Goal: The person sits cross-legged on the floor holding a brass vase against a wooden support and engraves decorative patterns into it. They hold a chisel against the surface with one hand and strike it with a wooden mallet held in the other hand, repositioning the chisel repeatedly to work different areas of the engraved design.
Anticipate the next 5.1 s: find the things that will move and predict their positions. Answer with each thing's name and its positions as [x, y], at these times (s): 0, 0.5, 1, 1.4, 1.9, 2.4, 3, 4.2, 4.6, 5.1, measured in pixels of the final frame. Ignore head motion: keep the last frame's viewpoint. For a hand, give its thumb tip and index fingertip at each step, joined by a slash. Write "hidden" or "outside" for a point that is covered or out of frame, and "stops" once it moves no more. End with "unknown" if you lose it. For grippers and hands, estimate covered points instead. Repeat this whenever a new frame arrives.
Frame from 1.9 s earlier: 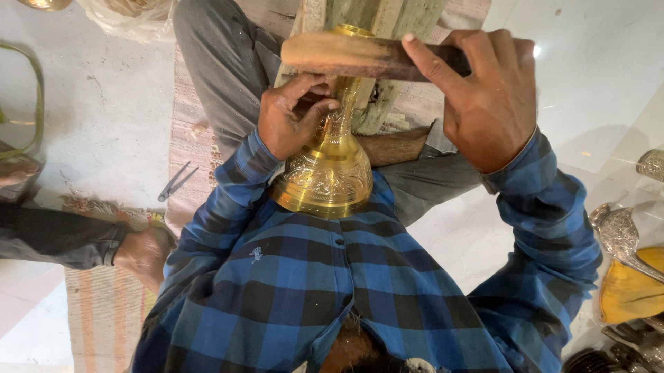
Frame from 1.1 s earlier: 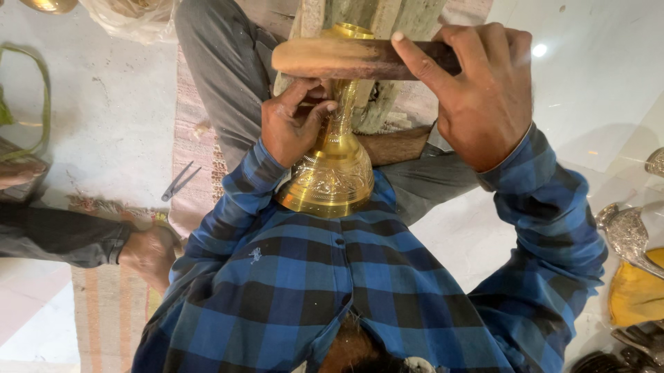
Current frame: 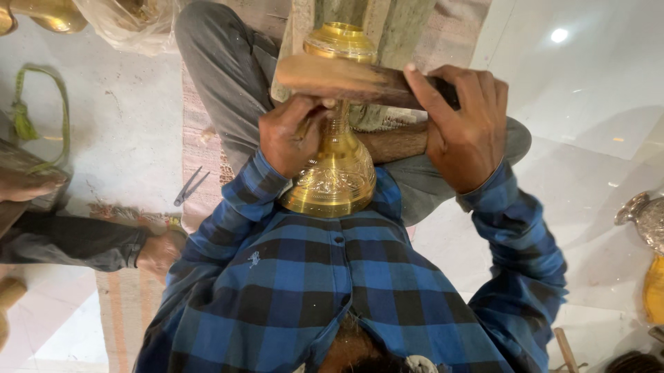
wooden mallet: [368, 83] [398, 67] [440, 63] [423, 95] [422, 100] [410, 106] [477, 107] [434, 100] [416, 59] [385, 62]
small engraving chisel: [326, 105] [346, 87] [352, 90] [357, 94] [360, 98] [360, 101] [359, 104] [335, 66] [344, 78] [339, 88]
left hand: [323, 108]/[326, 96] [344, 104]/[349, 68] [339, 104]/[356, 72] [344, 100]/[363, 76] [346, 105]/[366, 83] [349, 106]/[368, 86] [347, 114]/[370, 87] [337, 88]/[342, 51] [344, 97]/[349, 55] [346, 102]/[349, 75]
right hand: [441, 97]/[415, 65] [436, 112]/[436, 74] [431, 116]/[442, 71] [439, 138]/[457, 93] [428, 144]/[452, 106] [427, 146]/[445, 110] [428, 152]/[466, 123] [439, 148]/[455, 110] [455, 107]/[455, 68] [447, 90]/[437, 52]

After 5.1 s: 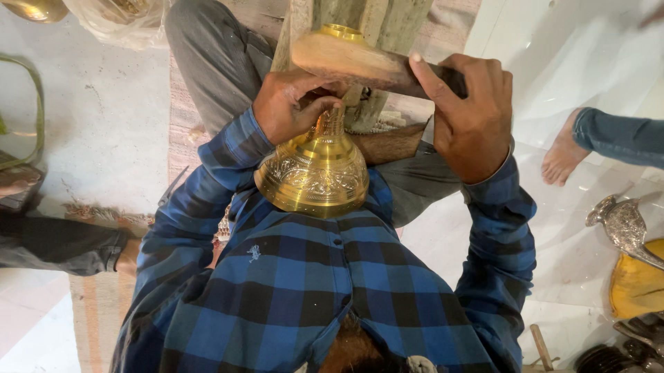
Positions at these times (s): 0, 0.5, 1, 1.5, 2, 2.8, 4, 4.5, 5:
wooden mallet: [379, 66] [383, 75] [394, 64] [399, 62] [400, 62] [450, 72] [410, 97] [414, 98] [407, 83]
small engraving chisel: [332, 90] [333, 91] [334, 90] [337, 98] [337, 94] [342, 94] [335, 98] [338, 98] [346, 90]
right hand: [437, 96]/[430, 58] [439, 109]/[443, 66] [433, 112]/[432, 72] [449, 105]/[442, 70] [443, 107]/[438, 72] [478, 123]/[472, 81] [458, 128]/[453, 87] [463, 134]/[458, 97] [439, 128]/[443, 89]

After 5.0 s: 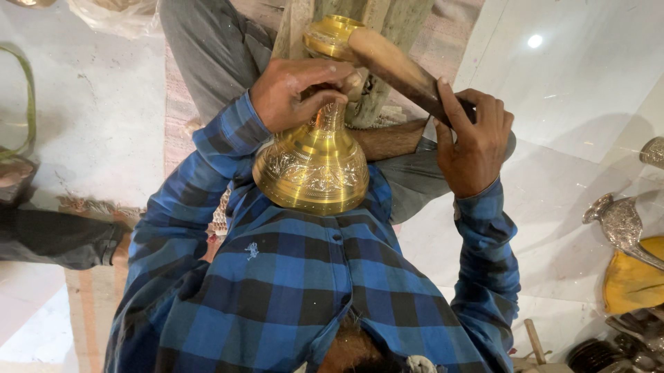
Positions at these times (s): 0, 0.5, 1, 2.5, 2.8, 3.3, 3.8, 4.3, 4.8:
wooden mallet: [409, 78] [413, 94] [413, 94] [404, 88] [396, 109] [387, 123] [403, 124] [441, 69] [424, 58]
small engraving chisel: [347, 84] [328, 91] [330, 93] [344, 91] [269, 67] [239, 114] [253, 98] [336, 62] [341, 57]
left hand: [342, 102]/[352, 69] [339, 105]/[351, 82] [340, 104]/[347, 81] [344, 101]/[354, 79] [274, 59]/[250, 22] [245, 113]/[229, 93] [262, 86]/[243, 64] [335, 74]/[342, 47] [338, 78]/[343, 46]
right hand: [441, 124]/[445, 85] [467, 115]/[465, 83] [462, 117]/[462, 91] [444, 135]/[449, 103] [399, 148]/[410, 115] [368, 147]/[363, 137] [383, 154]/[384, 144] [420, 136]/[447, 96] [468, 104]/[466, 69]

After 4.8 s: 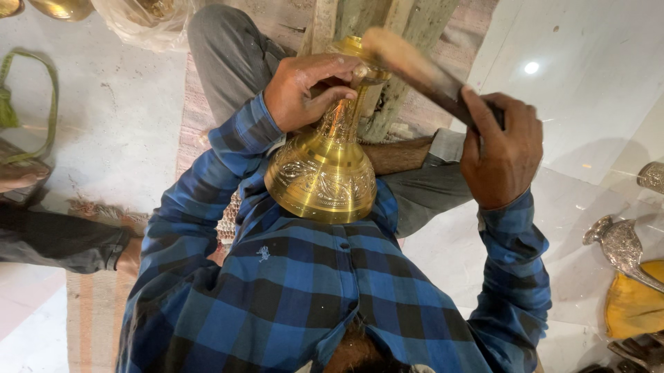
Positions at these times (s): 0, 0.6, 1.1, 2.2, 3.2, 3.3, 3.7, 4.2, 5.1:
wooden mallet: [432, 79] [407, 78] [407, 62] [393, 51] [381, 56] [407, 37] [431, 41] [378, 51] [426, 44]
small engraving chisel: [354, 76] [347, 88] [350, 79] [340, 80] [337, 85] [337, 80] [334, 82] stops
left hand: [349, 94]/[356, 66] [354, 98]/[359, 77] [355, 93]/[368, 62] [351, 96]/[349, 68] [341, 97]/[340, 70] [340, 98]/[336, 70] stops
right hand: [473, 124]/[472, 90] [475, 109]/[464, 76] [471, 97]/[462, 59] [470, 73]/[440, 38] [461, 75]/[426, 44] [451, 77]/[444, 24] [454, 81]/[461, 29] [454, 85]/[445, 40] [461, 81]/[441, 36]

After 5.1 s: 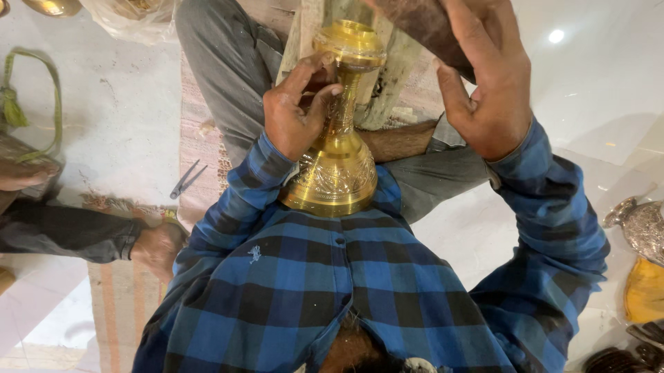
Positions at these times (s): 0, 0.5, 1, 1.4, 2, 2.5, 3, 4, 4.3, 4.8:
wooden mallet: [423, 23] [415, 25] [402, 26] [361, 57] [359, 41] [388, 43] [378, 48] [363, 79] [356, 80] [372, 65]
small engraving chisel: [328, 68] [328, 69] [325, 73] [324, 88] [329, 84] [330, 85] [327, 92] [324, 103] [326, 107] [328, 97]
left hand: [335, 88]/[327, 56] [335, 88]/[326, 57] [334, 93]/[323, 66] [333, 94]/[328, 81] [335, 100]/[327, 76] [336, 105]/[329, 80] [336, 103]/[328, 83] [333, 106]/[331, 89] [338, 110]/[334, 89] [335, 108]/[331, 84]
right hand: [464, 61]/[438, 13] [462, 63]/[431, 18] [453, 70]/[425, 20] [440, 72]/[409, 40] [441, 75]/[410, 41] [432, 79]/[412, 39] [441, 92]/[449, 48] [438, 88]/[406, 60] [434, 103]/[419, 65] [427, 108]/[437, 69]

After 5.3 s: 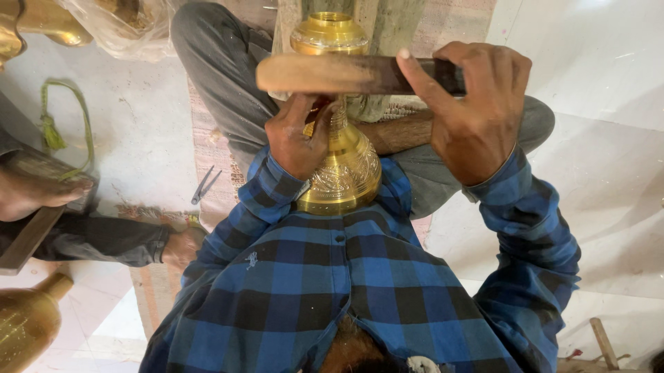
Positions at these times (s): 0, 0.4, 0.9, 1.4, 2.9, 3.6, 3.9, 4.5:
wooden mallet: [360, 76] [407, 67] [404, 116] [424, 127] [434, 35] [415, 24] [466, 30] [460, 42]
small engraving chisel: [323, 100] [277, 112] [243, 123] [250, 99] [343, 55] [363, 52] [366, 52] [368, 57]
engraved brass vase: [333, 138] [333, 138] [326, 128] [325, 125] [325, 131] stops
left hand: [336, 103]/[328, 86] [292, 101]/[285, 93] [249, 123]/[235, 109] [255, 81]/[240, 70] [335, 71]/[347, 38] [357, 68]/[368, 33] [352, 64]/[370, 36] [354, 66]/[365, 42]
right hand: [445, 77]/[404, 57] [440, 119]/[449, 72] [385, 142]/[381, 139] [400, 159]/[398, 154] [458, 85]/[458, 31] [451, 86]/[469, 30] [446, 95]/[486, 37] [442, 104]/[460, 52]

